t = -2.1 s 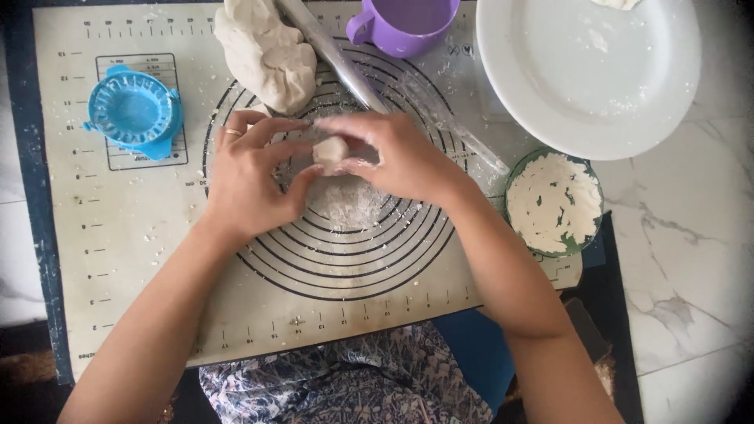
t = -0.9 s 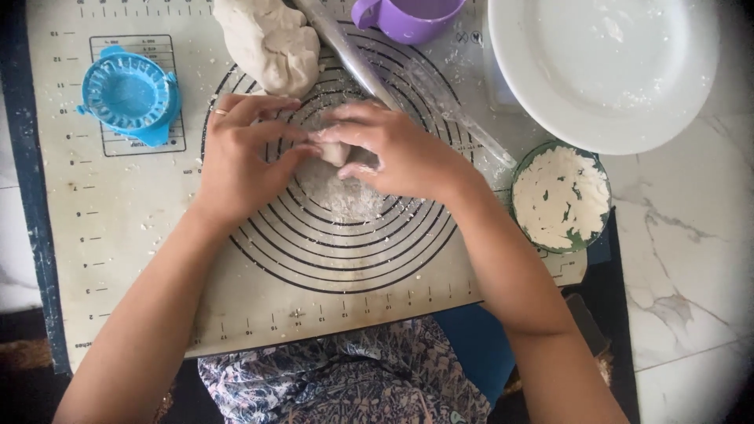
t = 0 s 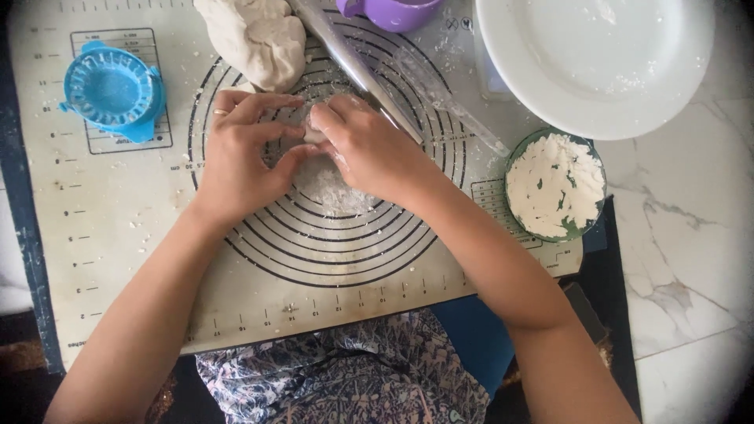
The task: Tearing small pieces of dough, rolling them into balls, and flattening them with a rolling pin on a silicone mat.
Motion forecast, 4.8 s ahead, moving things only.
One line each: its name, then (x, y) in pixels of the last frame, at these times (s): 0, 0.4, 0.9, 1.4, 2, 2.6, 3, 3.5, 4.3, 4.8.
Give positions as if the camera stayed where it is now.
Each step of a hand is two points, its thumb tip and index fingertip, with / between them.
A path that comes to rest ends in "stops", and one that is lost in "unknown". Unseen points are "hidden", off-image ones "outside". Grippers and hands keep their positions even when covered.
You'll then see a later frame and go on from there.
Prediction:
left hand: (317, 149)/(305, 134) (314, 135)/(304, 130) (303, 144)/(303, 115) (317, 154)/(311, 124) (319, 138)/(310, 118) (312, 151)/(306, 110) (319, 150)/(306, 133) (314, 140)/(314, 130) (313, 147)/(308, 129) (322, 152)/(306, 124)
right hand: (330, 144)/(310, 120) (333, 146)/(302, 111) (335, 145)/(317, 112) (331, 142)/(331, 129) (332, 152)/(325, 129) (332, 139)/(315, 102) (317, 149)/(324, 132) (331, 131)/(325, 124) (328, 146)/(325, 135) (330, 139)/(324, 133)

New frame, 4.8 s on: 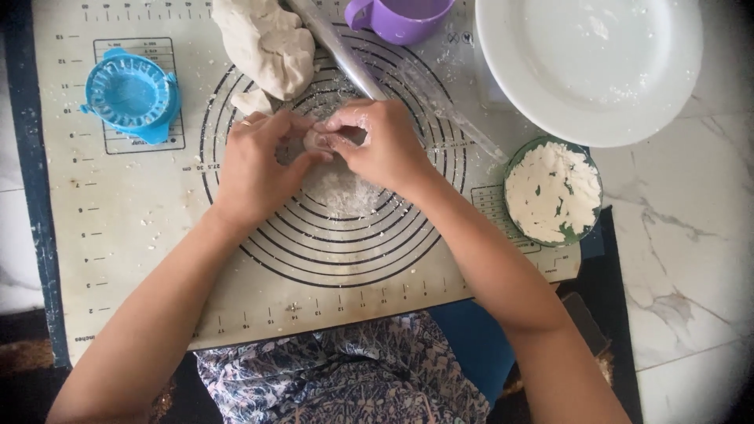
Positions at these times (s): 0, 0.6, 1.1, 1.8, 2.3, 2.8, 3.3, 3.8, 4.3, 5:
small piece of white dough: (317, 141) (315, 145) (319, 146) (325, 146) (318, 147) hidden hidden hidden (327, 160) (338, 187)
steel rolling pin: (351, 65) (351, 65) (351, 65) (351, 65) (351, 65) (351, 65) (351, 65) (351, 65) (344, 55) (335, 166)
left hand: (322, 156)/(308, 129) (322, 149)/(302, 134) (309, 149)/(305, 143) (317, 151)/(312, 130) (310, 144)/(306, 135) (139, 99)/(134, 61) (122, 104)/(110, 62) (218, 100)/(190, 73) (336, 170)/(319, 142) (335, 160)/(294, 105)
right hand: (330, 143)/(325, 137) (326, 151)/(325, 136) (328, 139)/(323, 134) (324, 173)/(320, 133) (328, 166)/(314, 135) (243, 100)/outside (217, 147)/(234, 47) (260, 90)/(282, 8) (377, 108)/(395, 96) (407, 187)/(412, 167)

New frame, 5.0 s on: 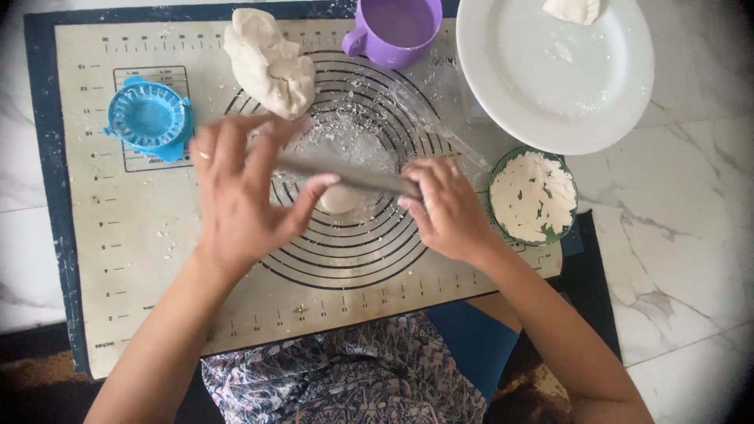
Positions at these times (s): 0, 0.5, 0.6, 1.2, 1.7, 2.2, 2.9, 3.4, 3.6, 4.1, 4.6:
steel rolling pin: (336, 174) (334, 189) (332, 182) (333, 176) (336, 167) (338, 185) (336, 176) (342, 190) (340, 178) stops
left hand: (338, 167)/(301, 119) (307, 146)/(255, 73) (306, 129)/(254, 61) (313, 134)/(246, 60) (318, 120)/(246, 49) (326, 161)/(257, 88) (322, 132)/(253, 62) (340, 181)/(264, 97) (328, 148)/(261, 75) (334, 146)/(265, 74) (333, 156)/(260, 87)
right hand: (402, 192)/(406, 174) (376, 162)/(393, 99) (373, 146)/(393, 87) (366, 137)/(390, 75) (371, 123)/(395, 66) (375, 147)/(399, 93) (369, 127)/(395, 68) (380, 155)/(402, 100) (374, 132)/(396, 75) (375, 134)/(396, 80) (374, 146)/(397, 94)

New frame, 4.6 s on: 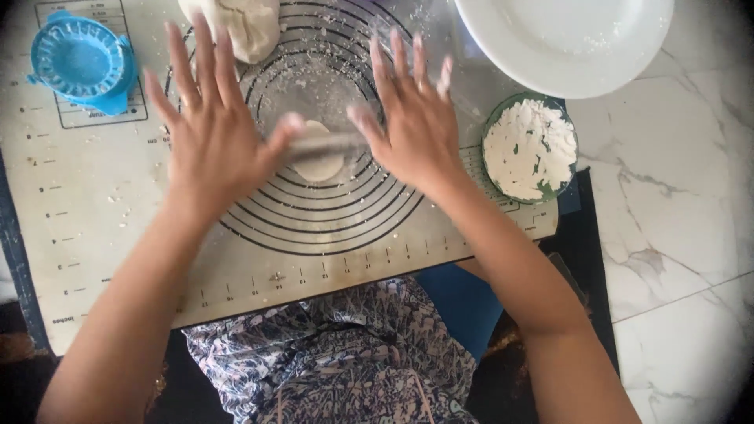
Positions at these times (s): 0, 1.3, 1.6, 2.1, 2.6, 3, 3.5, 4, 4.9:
left hand: (305, 114)/(213, 29) (299, 111)/(216, 18) (317, 136)/(231, 50) (301, 92)/(216, 19) (302, 84)/(216, 8) (310, 103)/(230, 26) (322, 128)/(235, 38) (323, 146)/(234, 61) (326, 121)/(235, 21)
right hand: (354, 103)/(380, 39) (349, 91)/(376, 20) (364, 118)/(383, 53) (318, 92)/(345, 23) (313, 83)/(342, 10) (321, 100)/(345, 32) (317, 118)/(340, 45) (325, 129)/(365, 57) (332, 108)/(357, 39)

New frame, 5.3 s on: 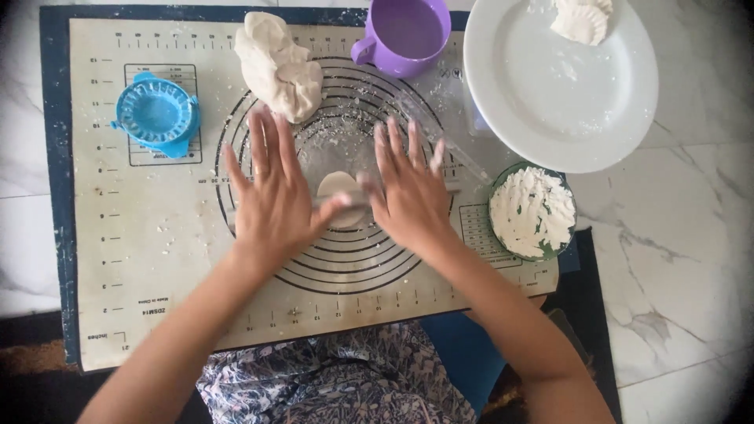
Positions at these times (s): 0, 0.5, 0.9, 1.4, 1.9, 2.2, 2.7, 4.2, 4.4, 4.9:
steel rolling pin: (344, 201) (349, 213) (345, 181) (347, 200) (355, 210) (351, 185) (357, 208) (412, 151) stops
clear plastic scraper: (447, 143) (447, 143) (447, 143) (447, 143) (447, 143) (447, 143) (447, 143) (446, 119) (447, 121) (437, 112)
left hand: (351, 195)/(279, 118) (343, 208)/(291, 144) (349, 151)/(277, 72) (357, 199)/(296, 125) (362, 230)/(312, 151) (359, 167)/(295, 86) (355, 198)/(310, 134) (349, 194)/(365, 142) (356, 195)/(362, 154) (346, 164)/(329, 117)
right hand: (360, 175)/(381, 126) (371, 193)/(391, 143) (355, 141)/(383, 82) (367, 193)/(386, 133) (371, 207)/(394, 151) (361, 147)/(382, 94) (376, 218)/(397, 162) (479, 157)/(482, 148) (478, 159)/(484, 149) (472, 164)/(477, 146)

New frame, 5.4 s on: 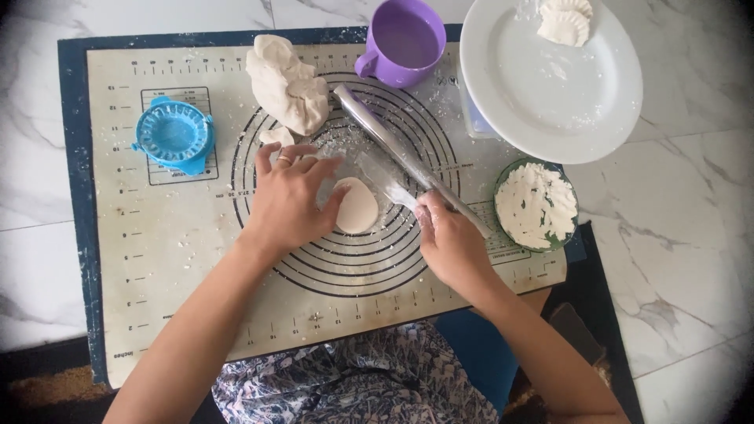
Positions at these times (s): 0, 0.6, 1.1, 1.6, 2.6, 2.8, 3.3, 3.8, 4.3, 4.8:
small piece of white dough: (356, 205) (356, 205) (350, 217) (364, 185) (357, 209) stops
steel rolling pin: (410, 163) (410, 163) (410, 163) (405, 157) (352, 213) (354, 214) (350, 208) (351, 204) stops
clear plastic scraper: (392, 188) (390, 196) (376, 237) (430, 151) stops
left hand: (344, 187)/(343, 163) (352, 202)/(353, 159) (346, 203)/(347, 189) (364, 195)/(358, 178) (352, 176)/(310, 121) (353, 191)/(301, 124) (348, 189)/(297, 119) (345, 173)/(291, 109) (351, 159)/(284, 94) (355, 172)/(279, 101)
right hand: (423, 220)/(421, 210) (416, 216)/(412, 204) (399, 239)/(393, 230) (447, 167)/(456, 156) (387, 219)/(388, 196) (379, 222)/(382, 194) (377, 180)/(392, 131) (373, 172)/(395, 123) (377, 153)/(395, 105) (377, 154)/(396, 108)

